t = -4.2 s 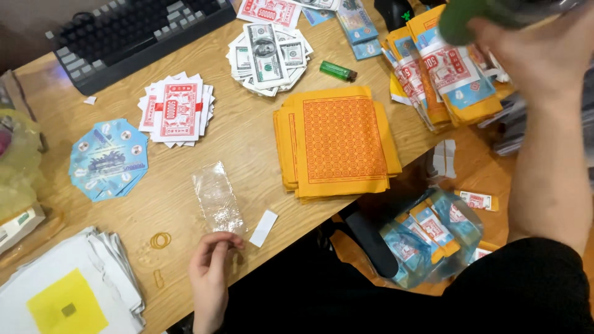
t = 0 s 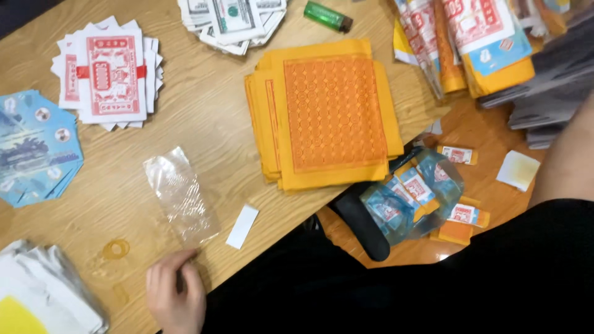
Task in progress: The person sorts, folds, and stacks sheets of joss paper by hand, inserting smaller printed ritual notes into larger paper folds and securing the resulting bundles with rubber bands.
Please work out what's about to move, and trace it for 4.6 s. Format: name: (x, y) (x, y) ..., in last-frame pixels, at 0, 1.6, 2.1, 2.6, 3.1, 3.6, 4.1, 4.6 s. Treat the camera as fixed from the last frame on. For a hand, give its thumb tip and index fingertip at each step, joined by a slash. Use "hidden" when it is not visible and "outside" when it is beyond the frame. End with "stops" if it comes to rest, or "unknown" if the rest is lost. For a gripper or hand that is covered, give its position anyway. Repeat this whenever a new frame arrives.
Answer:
orange patterned joss paper sheet: (332, 113) (344, 99) (310, 111) (267, 125) (166, 237) (177, 223) (225, 213) (195, 218)
white joss paper sheet with yellow square: (23, 302) (23, 302) (23, 302) (36, 309) (46, 303) (60, 295) (196, 197) (186, 210)
left hand: (181, 257)/(193, 252) outside outside outside outside outside (126, 263)/(85, 239) (82, 263)/outside

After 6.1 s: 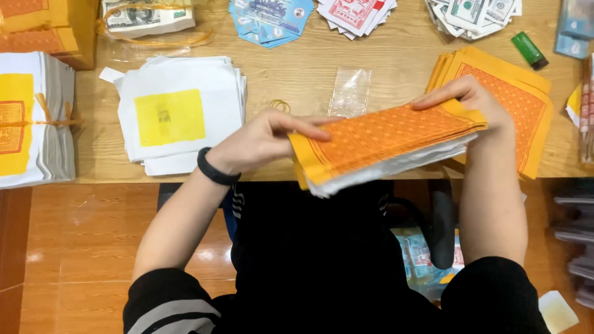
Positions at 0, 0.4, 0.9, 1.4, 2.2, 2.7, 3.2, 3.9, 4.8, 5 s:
orange patterned joss paper sheet: (390, 139) (373, 169) (345, 151) (336, 132) (312, 118) (296, 132) (258, 106) (258, 127) (248, 116) (246, 114)
white joss paper sheet with yellow square: (394, 167) (401, 179) (373, 158) (364, 136) hidden hidden hidden (278, 132) (268, 113) (269, 108)
imitation hundred-dollar notes: (469, 9) (469, 9) outside outside (314, 119) (298, 128) (260, 109) (240, 116) (244, 126) (245, 123)
blue ritual notes: (270, 13) (270, 13) (270, 13) (270, 13) (270, 13) (263, 8) outside (286, 135) hidden hidden
red and white ritual notes: (355, 9) (355, 9) (355, 9) (355, 9) (355, 9) (355, 9) (355, 9) (355, 9) outside outside
left hand: (309, 142)/(324, 133) (365, 161)/(379, 158) (338, 139)/(348, 132) (331, 112)/(334, 105) (309, 119)/(308, 99) (286, 127)/(291, 109) (252, 112)/(250, 91) (256, 133)/(260, 101) (244, 125)/(246, 105) (240, 122)/(241, 99)
right hand: (428, 109)/(417, 98) (409, 106)/(378, 98) outside outside (331, 129)/(317, 115) (271, 25)/outside outside (267, 126)/(261, 104) outside outside

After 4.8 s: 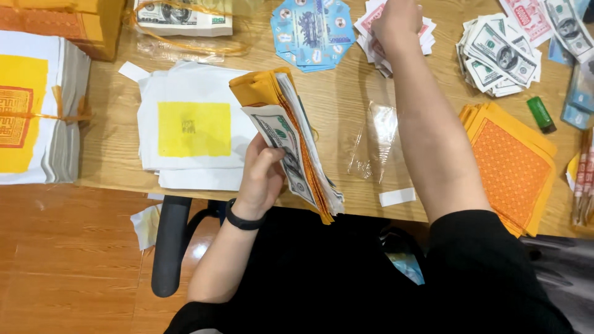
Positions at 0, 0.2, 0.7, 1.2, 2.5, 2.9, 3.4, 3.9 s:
orange patterned joss paper sheet: (288, 144) (287, 142) (341, 157) (343, 164) (333, 148) (313, 145) (226, 124) (325, 172)
imitation hundred-dollar notes: (283, 154) (285, 152) (346, 157) (354, 167) (345, 160) (322, 156) (238, 137) (323, 180)
red and white ritual notes: (394, 32) (389, 31) (375, 144) (394, 175) (355, 168) (334, 163) (257, 144) (328, 188)
yellow rubber band: (311, 130) (311, 130) (311, 130) (311, 130) hidden hidden (311, 130) (356, 159)
left hand: (282, 153)/(288, 132) (280, 150)/(283, 125) (331, 151)/(330, 130) (351, 168)/(340, 139) (338, 165)/(325, 141) (318, 159)/(310, 128) (227, 139)/(215, 109) (318, 169)/(314, 158)
right hand: (387, 24)/(388, 27) (408, 23)/(411, 12) (381, 167)/(383, 159) (396, 220)/(410, 222) (362, 164)/(375, 131) (337, 160)/(349, 132) (316, 129)/(317, 126) (341, 149)/(347, 146)

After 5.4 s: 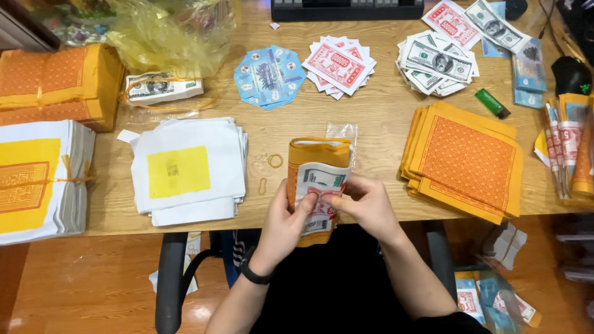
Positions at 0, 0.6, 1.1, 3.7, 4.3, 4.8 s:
orange patterned joss paper sheet: (316, 190) (322, 136) (355, 136) hidden hidden hidden
imitation hundred-dollar notes: (319, 195) (314, 142) (355, 145) hidden hidden hidden
red and white ritual notes: (323, 202) (338, 160) (348, 156) hidden hidden hidden
yellow rubber band: (342, 193) (347, 164) (332, 153) hidden hidden hidden
left hand: (315, 193)/(311, 183) (335, 165)/(329, 165) (299, 158)/(309, 155) (227, 166)/(232, 155) (225, 167)/(229, 155) (217, 162)/(219, 151)
right hand: (321, 206)/(323, 175) (343, 157)/(347, 164) (361, 144)/(362, 132) unknown

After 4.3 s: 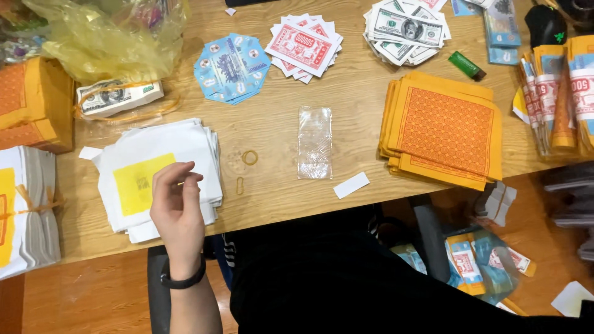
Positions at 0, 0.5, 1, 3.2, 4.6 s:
orange patterned joss paper sheet: (445, 128) (445, 128) (448, 118) hidden (313, 131)
white joss paper sheet with yellow square: (147, 183) (147, 183) (147, 183) (242, 157) (309, 161)
left hand: (189, 179)/(190, 165) (180, 174)/(181, 162) (135, 174)/(145, 166) (170, 146)/(171, 138) (281, 136)/(246, 107)

